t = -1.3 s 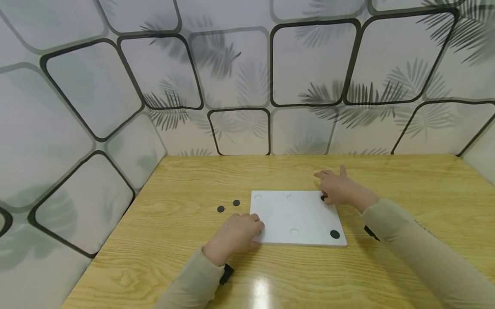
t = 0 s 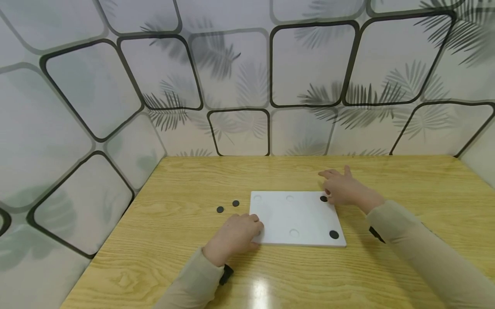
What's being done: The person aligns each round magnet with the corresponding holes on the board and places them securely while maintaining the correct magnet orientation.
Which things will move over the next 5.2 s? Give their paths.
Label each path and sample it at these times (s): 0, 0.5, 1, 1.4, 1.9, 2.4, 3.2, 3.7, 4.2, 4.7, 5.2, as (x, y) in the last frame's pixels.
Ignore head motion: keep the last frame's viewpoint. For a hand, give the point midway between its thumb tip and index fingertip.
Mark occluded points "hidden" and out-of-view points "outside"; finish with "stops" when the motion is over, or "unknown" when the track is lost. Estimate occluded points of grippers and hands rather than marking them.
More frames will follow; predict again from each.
right hand: (330, 199) (334, 197) (338, 198) (341, 199) (345, 200) (348, 199) (351, 199) stops

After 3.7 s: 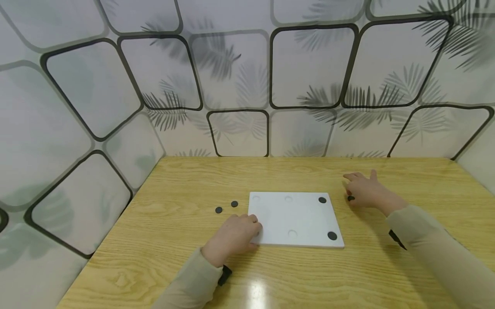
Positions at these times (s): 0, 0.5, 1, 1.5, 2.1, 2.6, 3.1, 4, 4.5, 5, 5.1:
round black magnet: (350, 198) (351, 198) (351, 198) (352, 199) (353, 201) (347, 203) (339, 206) (330, 209) (326, 210) (322, 213) (321, 213)
right hand: (351, 200) (350, 200) (351, 201) (353, 202) (353, 203) (350, 207) (343, 209) (336, 211) (331, 212) (326, 214) (325, 214)

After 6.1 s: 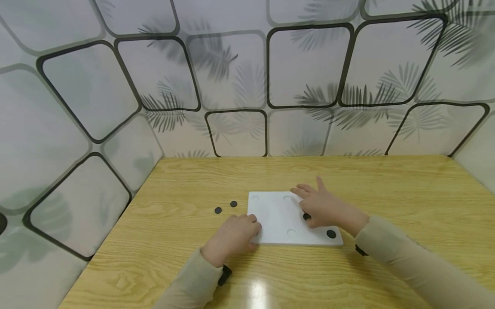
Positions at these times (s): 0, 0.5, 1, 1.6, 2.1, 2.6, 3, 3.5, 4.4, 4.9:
round black magnet: (307, 216) (301, 219) (297, 224) (294, 228) (292, 230) stops
right hand: (309, 218) (303, 222) (301, 224) (297, 230) (295, 232) stops

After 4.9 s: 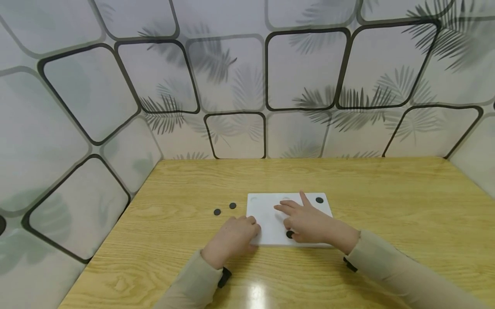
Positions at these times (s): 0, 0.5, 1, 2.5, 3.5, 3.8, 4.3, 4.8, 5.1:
left hand: (256, 242) (256, 243) (255, 244) (256, 244) (256, 245) (255, 240) (245, 223) (240, 220) (238, 221)
right hand: (293, 236) (288, 226) (297, 220) (318, 236) stops

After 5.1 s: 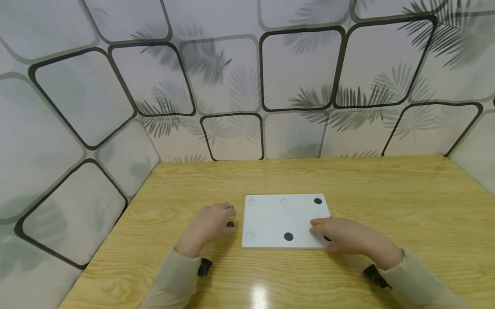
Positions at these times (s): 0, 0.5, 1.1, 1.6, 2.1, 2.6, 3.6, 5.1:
round black magnet: (230, 224) (230, 224) (230, 223) (231, 224) (230, 224) (229, 227) (228, 230) (244, 232)
left hand: (235, 224) (234, 222) (234, 222) (232, 226) (232, 227) (229, 228) (224, 234) (240, 238)

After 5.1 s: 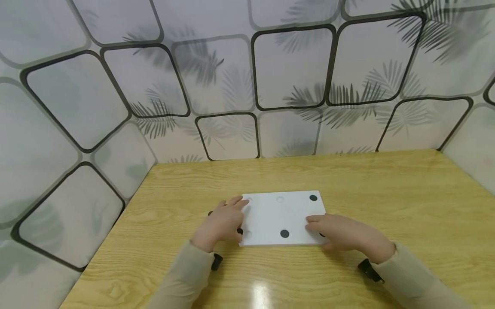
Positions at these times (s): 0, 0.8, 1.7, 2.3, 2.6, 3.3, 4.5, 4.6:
left hand: (236, 236) (242, 236) (243, 235) (242, 234) (242, 234) (242, 222) (218, 212) (216, 212)

